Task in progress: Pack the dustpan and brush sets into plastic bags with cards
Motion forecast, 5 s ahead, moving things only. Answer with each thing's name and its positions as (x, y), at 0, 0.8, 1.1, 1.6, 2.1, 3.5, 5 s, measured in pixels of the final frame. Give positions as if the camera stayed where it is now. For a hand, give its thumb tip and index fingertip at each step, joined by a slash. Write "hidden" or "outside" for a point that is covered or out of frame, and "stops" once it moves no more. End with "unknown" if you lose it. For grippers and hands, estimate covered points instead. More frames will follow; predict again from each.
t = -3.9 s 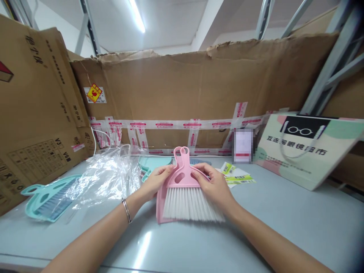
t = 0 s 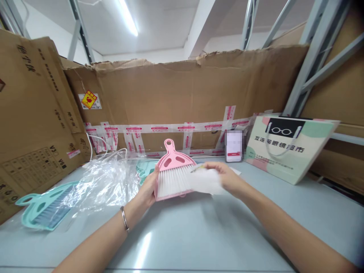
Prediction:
pink dustpan: (175, 174) (180, 169) (191, 173) (197, 171) (193, 177) (188, 178) (190, 175)
pink brush with white bristles: (175, 168) (177, 164) (188, 167) (194, 165) (189, 171) (185, 172) (188, 169)
yellow-green printed card: (205, 181) (183, 171) (194, 178) (201, 174) (198, 177) (193, 177) (191, 173)
clear plastic bag: (106, 184) (106, 184) (106, 184) (107, 185) (106, 180) (187, 163) (188, 170)
left hand: (159, 163)/(170, 165) (173, 173)/(171, 166) (182, 178)/(178, 168) (139, 162)/(133, 159) (125, 161)/(125, 162) (182, 179)/(178, 172) (170, 177)/(169, 178)
right hand: (198, 174)/(201, 176) (197, 175)/(198, 171) (193, 179)/(193, 170) (198, 175)/(201, 166) (196, 178)/(197, 169) (193, 178)/(195, 172) (202, 173)/(200, 172)

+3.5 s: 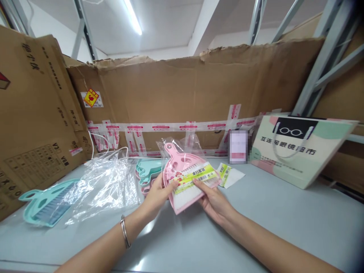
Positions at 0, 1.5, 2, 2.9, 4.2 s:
pink dustpan: (188, 179) (190, 175) (188, 172) (188, 161) (178, 162)
pink brush with white bristles: (185, 172) (188, 170) (188, 166) (188, 157) (177, 157)
yellow-green printed card: (193, 177) (191, 173) (189, 175) (192, 164) (179, 160)
clear plastic bag: (187, 163) (187, 171) (187, 172) (188, 168) (179, 163)
left hand: (181, 180)/(177, 172) (169, 177)/(168, 178) (168, 174)/(164, 175) (165, 176)/(166, 160) unknown
right hand: (193, 179)/(195, 173) (203, 174)/(201, 172) (200, 173)/(195, 171) (205, 177)/(205, 171) (199, 199)/(203, 157)

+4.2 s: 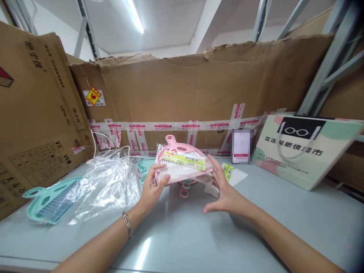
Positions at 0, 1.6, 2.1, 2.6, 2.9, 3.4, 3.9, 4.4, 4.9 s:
pink dustpan: (182, 162) (260, 187) (274, 193) (296, 203) stops
pink brush with white bristles: (181, 156) (257, 181) (271, 187) (294, 196) stops
yellow-green printed card: (183, 159) (262, 185) (280, 194) (313, 210) stops
clear plastic bag: (182, 162) (262, 187) (278, 194) (303, 206) stops
teal dustpan: (146, 168) (146, 168) (153, 167) (175, 173) (179, 201) (157, 163) (154, 162) (164, 172) (179, 193)
teal brush with blue bristles: hidden (188, 170) (188, 170) (188, 170) (188, 170) (188, 170) (191, 176) (199, 187) (180, 186)
right hand: (202, 199)/(206, 156) (268, 184)/(269, 177) unknown

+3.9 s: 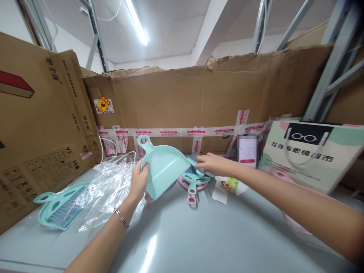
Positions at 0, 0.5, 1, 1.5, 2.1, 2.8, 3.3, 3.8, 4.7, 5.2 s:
teal dustpan: (163, 168) (173, 178) (190, 199) (192, 201) (179, 186) (177, 184) (178, 178) (178, 178) (193, 172) (188, 179)
teal brush with blue bristles: (201, 182) (212, 193) (189, 192) (191, 194) (178, 180) (176, 178) (176, 172) (176, 171) (190, 166) (185, 172)
yellow-green printed card: (230, 184) (230, 184) (230, 184) (230, 184) (230, 184) (233, 181) (217, 166) (182, 179) (193, 174) (194, 178)
clear plastic bag: (109, 191) (109, 191) (109, 191) (109, 191) (109, 191) (109, 191) (109, 191) (109, 191) (110, 190) (110, 182)
left hand: (150, 163)/(151, 159) (162, 166)/(163, 158) (184, 180)/(185, 171) (184, 181)/(186, 174) (170, 170)/(171, 167) (169, 168)/(167, 164) (168, 167)/(168, 169) (168, 166)/(170, 171) (139, 171)/(131, 167) (125, 174)/(131, 166)

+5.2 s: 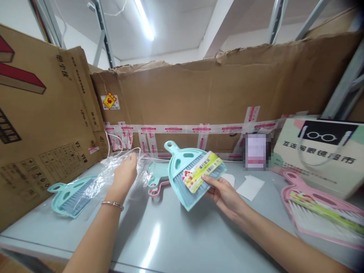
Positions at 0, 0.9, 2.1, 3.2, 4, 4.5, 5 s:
teal dustpan: (193, 174) (185, 191) (190, 170) (191, 166) (189, 159) (192, 158) (192, 158)
teal brush with blue bristles: (190, 168) (182, 183) (189, 164) (190, 161) (189, 154) (192, 153) (193, 153)
yellow-green printed card: (201, 172) (193, 185) (197, 175) (193, 165) (192, 166) (193, 168) (193, 171)
clear plastic bag: (117, 174) (178, 170) (190, 165) (192, 167) (190, 159) (192, 158) (193, 159)
left hand: (131, 168)/(137, 161) (183, 176)/(187, 170) (185, 178)/(179, 164) (176, 168)/(175, 165) (176, 171)/(175, 169) (170, 168)/(163, 156) (170, 169)/(163, 156)
right hand: (203, 176)/(200, 173) (193, 186)/(190, 184) (206, 172)/(205, 170) (207, 172)/(209, 172) (201, 183)/(209, 156) (212, 170)/(224, 153) (212, 170)/(221, 156)

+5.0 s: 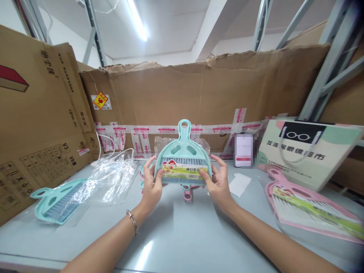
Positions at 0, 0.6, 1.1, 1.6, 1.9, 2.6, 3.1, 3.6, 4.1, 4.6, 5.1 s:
teal dustpan: (183, 159) (294, 168) (299, 185) (304, 203) stops
teal brush with blue bristles: (184, 153) (290, 161) (293, 177) (297, 194) stops
yellow-green printed card: (184, 171) (294, 172) (309, 192) (325, 215) stops
clear plastic bag: (183, 159) (294, 170) (301, 188) (307, 208) stops
teal dustpan: (149, 169) (149, 169) (149, 169) (160, 169) (168, 180) (183, 178) (161, 159) (159, 159) (184, 189) (192, 195) (194, 199)
teal brush with blue bristles: hidden (193, 173) (193, 173) (193, 173) (193, 173) (189, 175) (187, 175) (220, 152) (185, 182) (190, 188) (194, 192)
left hand: (161, 169)/(155, 157) (160, 165)/(159, 158) (153, 161)/(155, 160) (149, 176)/(156, 177) (150, 165)/(157, 169) (169, 170)/(168, 165) (149, 159)/(147, 156) (148, 160)/(147, 150) (172, 169)/(176, 163) (179, 176)/(180, 167) (182, 179)/(183, 170)
right hand: (202, 170)/(211, 156) (326, 178)/(320, 170) unknown

